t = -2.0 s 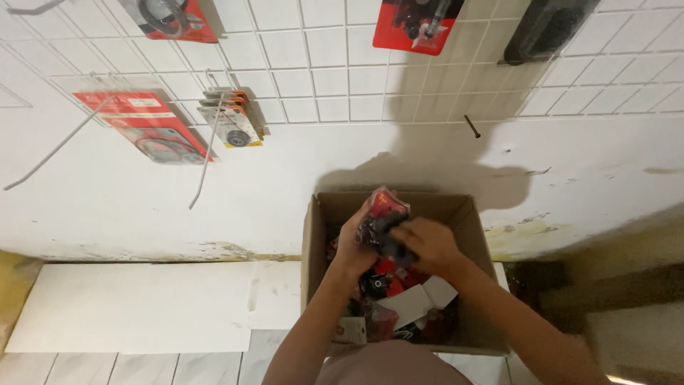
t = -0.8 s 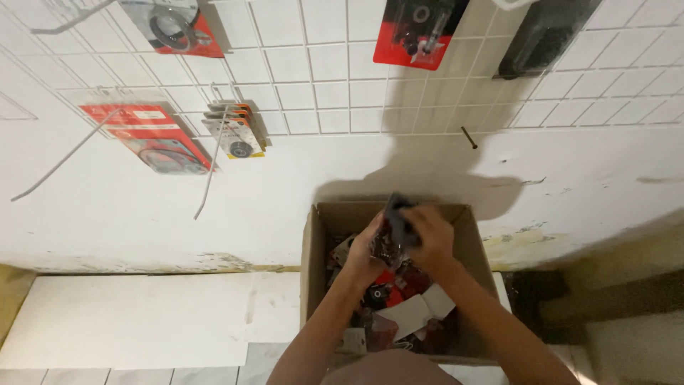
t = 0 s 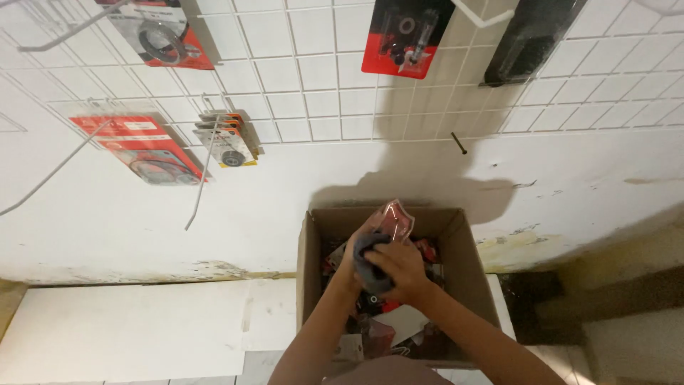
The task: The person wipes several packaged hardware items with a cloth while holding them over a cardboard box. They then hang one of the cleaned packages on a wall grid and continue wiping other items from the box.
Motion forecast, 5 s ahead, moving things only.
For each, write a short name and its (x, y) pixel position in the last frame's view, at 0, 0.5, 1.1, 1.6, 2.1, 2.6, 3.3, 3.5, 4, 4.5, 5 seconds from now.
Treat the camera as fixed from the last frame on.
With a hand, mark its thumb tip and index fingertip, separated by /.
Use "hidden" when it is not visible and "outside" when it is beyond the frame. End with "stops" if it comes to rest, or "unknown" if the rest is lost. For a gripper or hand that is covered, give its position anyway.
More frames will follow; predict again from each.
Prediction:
stack of red and clear hardware packets: (391, 229) (384, 239) (394, 214) (380, 221) (393, 218) (377, 228) (380, 233) (383, 218) (380, 229) (387, 230) (387, 220)
gray and yellow cloth: (373, 262) (394, 232) (375, 245) (395, 224) (431, 224) (458, 219) (409, 219) (386, 237) (407, 219) (417, 207) (407, 231)
left hand: (398, 237)/(390, 204) (375, 206)/(395, 203) (383, 210)/(388, 206) (376, 195)/(386, 181) (395, 225)/(357, 184) (377, 235)/(365, 207) (395, 253)/(384, 212) (392, 248)/(386, 209) (384, 247)/(379, 203) (383, 246)/(383, 206) (375, 248)/(382, 207)
right hand: (359, 279)/(364, 252) (397, 259)/(394, 218) (381, 272)/(369, 240) (388, 236)/(393, 206) (402, 223)/(413, 210) (457, 230)/(464, 216) (406, 233)/(395, 216) (376, 263)/(369, 240) (396, 232)/(389, 213) (407, 222)/(402, 197) (394, 244)/(383, 233)

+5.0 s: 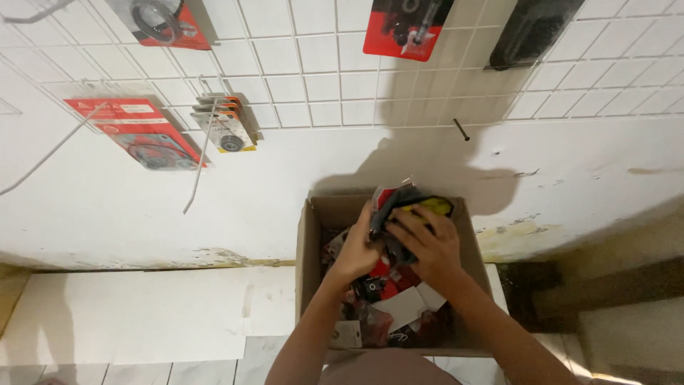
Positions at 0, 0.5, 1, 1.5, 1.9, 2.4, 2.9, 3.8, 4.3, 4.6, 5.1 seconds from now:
stack of red and clear hardware packets: (387, 210) (386, 209) (378, 201) (377, 201) (379, 194) (377, 199) (390, 215) (394, 219) (384, 217) (384, 219) (388, 214)
gray and yellow cloth: (407, 220) (408, 216) (415, 227) (413, 224) (402, 230) (410, 227) (426, 198) (426, 194) (410, 203) (410, 202) (419, 193)
left hand: (375, 238)/(382, 196) (379, 238)/(382, 191) (359, 200)/(363, 186) (357, 196)/(358, 184) (354, 196)/(361, 186) (361, 199)/(367, 187) (378, 205)/(375, 199) (377, 217)/(379, 207) (385, 213)/(382, 198) (385, 218)/(388, 196) (386, 222)/(388, 202)
right hand: (395, 233)/(383, 222) (402, 231)/(384, 222) (400, 237)/(388, 230) (405, 247)/(388, 223) (398, 256)/(380, 230) (392, 242)/(382, 229) (412, 221)/(401, 195) (424, 215)/(408, 181) (405, 225)/(385, 197) (405, 222)/(383, 198) (411, 211)/(394, 187)

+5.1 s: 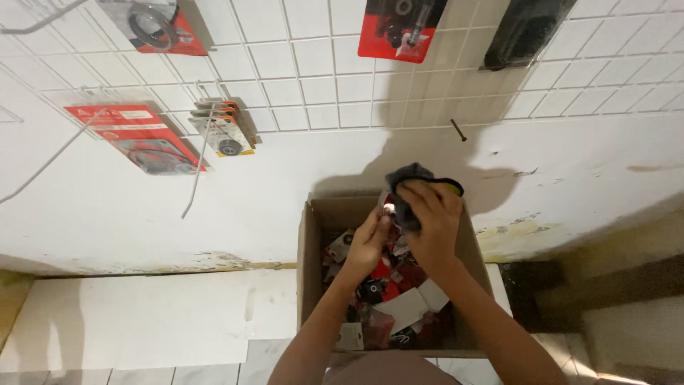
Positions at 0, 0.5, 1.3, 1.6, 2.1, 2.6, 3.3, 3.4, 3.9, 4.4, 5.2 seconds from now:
stack of red and clear hardware packets: (388, 214) (394, 214) (379, 214) (387, 213) (388, 212) (391, 220) (397, 220) (396, 223) (390, 243) (385, 224) (378, 221)
gray and yellow cloth: (418, 192) (426, 188) (405, 205) (413, 197) (411, 216) (434, 218) (440, 226) (436, 232) (414, 222) (381, 259) (382, 248)
left hand: (385, 223)/(388, 203) (389, 214)/(391, 193) (378, 205)/(383, 189) (378, 198)/(383, 191) (380, 206)/(388, 200) (369, 207)/(374, 202) (417, 244)/(395, 218) (406, 235)/(394, 216) (381, 222)/(392, 224) (362, 208)/(371, 225) (363, 215)/(371, 208)
right hand: (410, 211)/(393, 187) (418, 207)/(404, 179) (399, 225)/(381, 203) (418, 228)/(388, 201) (402, 232)/(384, 223) (411, 231)/(422, 212) (409, 239)/(420, 220) (410, 240)/(422, 220) (405, 233)/(404, 213) (375, 274)/(371, 252) (377, 264)/(376, 245)

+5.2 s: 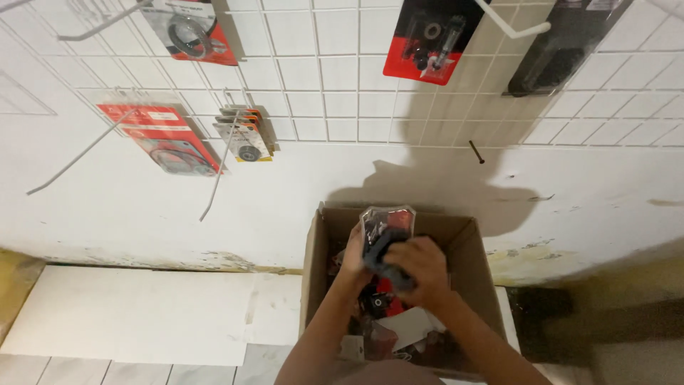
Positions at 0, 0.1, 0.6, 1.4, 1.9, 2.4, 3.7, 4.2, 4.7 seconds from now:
stack of red and clear hardware packets: (387, 231) (388, 243) (402, 230) (390, 236) (395, 231) (386, 225) (389, 228) (391, 239) (386, 235)
gray and yellow cloth: (390, 258) (406, 238) (396, 245) (403, 236) (385, 267) (394, 258) (415, 230) (421, 224) (433, 228)
left hand: (373, 224)/(381, 217) (378, 220)/(388, 221) (396, 244)/(397, 217) (382, 215)/(398, 213) (378, 220)/(388, 221) (372, 210)/(383, 211) (376, 204)/(391, 212) (385, 215)/(397, 221) (385, 221)/(394, 222)
right hand: (385, 273)/(385, 255) (399, 250)/(400, 229) (387, 253)/(388, 240) (396, 242)/(396, 230) (381, 272)/(380, 256) (387, 266)/(386, 249) (406, 241)/(407, 226) (412, 232)/(412, 222) (425, 222)/(450, 219)

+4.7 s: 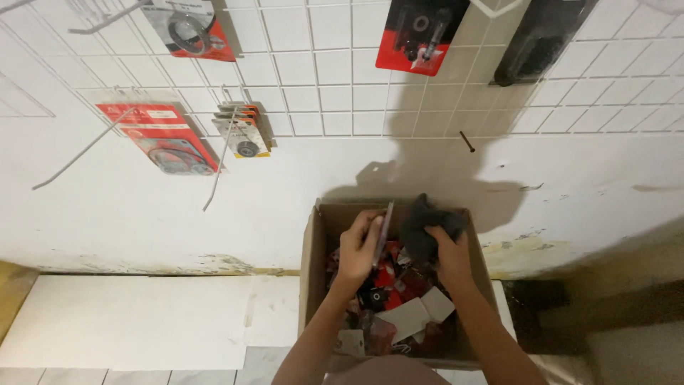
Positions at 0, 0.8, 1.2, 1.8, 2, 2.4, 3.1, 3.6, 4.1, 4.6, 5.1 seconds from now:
stack of red and clear hardware packets: (383, 234) (399, 239) (385, 231) (382, 245) (396, 230) (393, 231) (382, 241) (388, 217) (393, 227) (394, 239) (376, 222)
gray and yellow cloth: (429, 228) (439, 245) (460, 234) (402, 240) (388, 254) (391, 243) (419, 219) (387, 230) (431, 208) (427, 215) (428, 231)
left hand: (381, 221)/(389, 222) (391, 256)/(385, 260) (376, 251)/(374, 249) (373, 264)/(381, 253) (366, 267)/(377, 244) (372, 260)/(378, 260) (378, 252)/(386, 244) (379, 245)/(380, 249) (393, 248)/(387, 254) (378, 236)/(377, 221) (370, 226)/(363, 209)
right hand: (421, 221)/(444, 218) (416, 241)/(420, 234) (453, 252)/(465, 234) (395, 257)/(386, 237) (383, 273)/(371, 256) (391, 260)/(376, 242) (395, 262)/(390, 220) (378, 259)/(370, 231) (431, 222)/(430, 204) (415, 225)/(422, 210) (403, 241)/(398, 221)

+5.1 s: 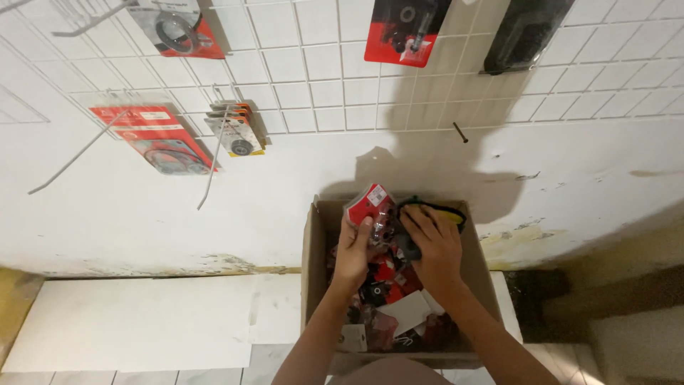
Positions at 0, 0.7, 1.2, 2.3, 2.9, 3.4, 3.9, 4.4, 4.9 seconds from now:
stack of red and clear hardware packets: (373, 215) (377, 214) (367, 207) (377, 213) (374, 224) (375, 232) (382, 234) (371, 217) (380, 223)
gray and yellow cloth: (424, 222) (427, 217) (409, 244) (405, 225) (427, 227) (398, 250) (373, 246) (377, 245) (403, 212)
left hand: (367, 219)/(359, 203) (370, 218)/(359, 201) (359, 212)/(347, 197) (374, 223)/(371, 206) (369, 229)/(368, 216) (366, 237)/(368, 215) (354, 241)/(380, 233) (344, 214)/(375, 212) (356, 194)/(388, 201)
right hand: (400, 233)/(394, 213) (409, 237)/(399, 205) (391, 261)/(383, 231) (405, 235)/(403, 203) (419, 229)/(427, 221) (393, 265)/(394, 233) (385, 278)/(370, 237) (383, 268)/(369, 236) (400, 241)/(388, 206)

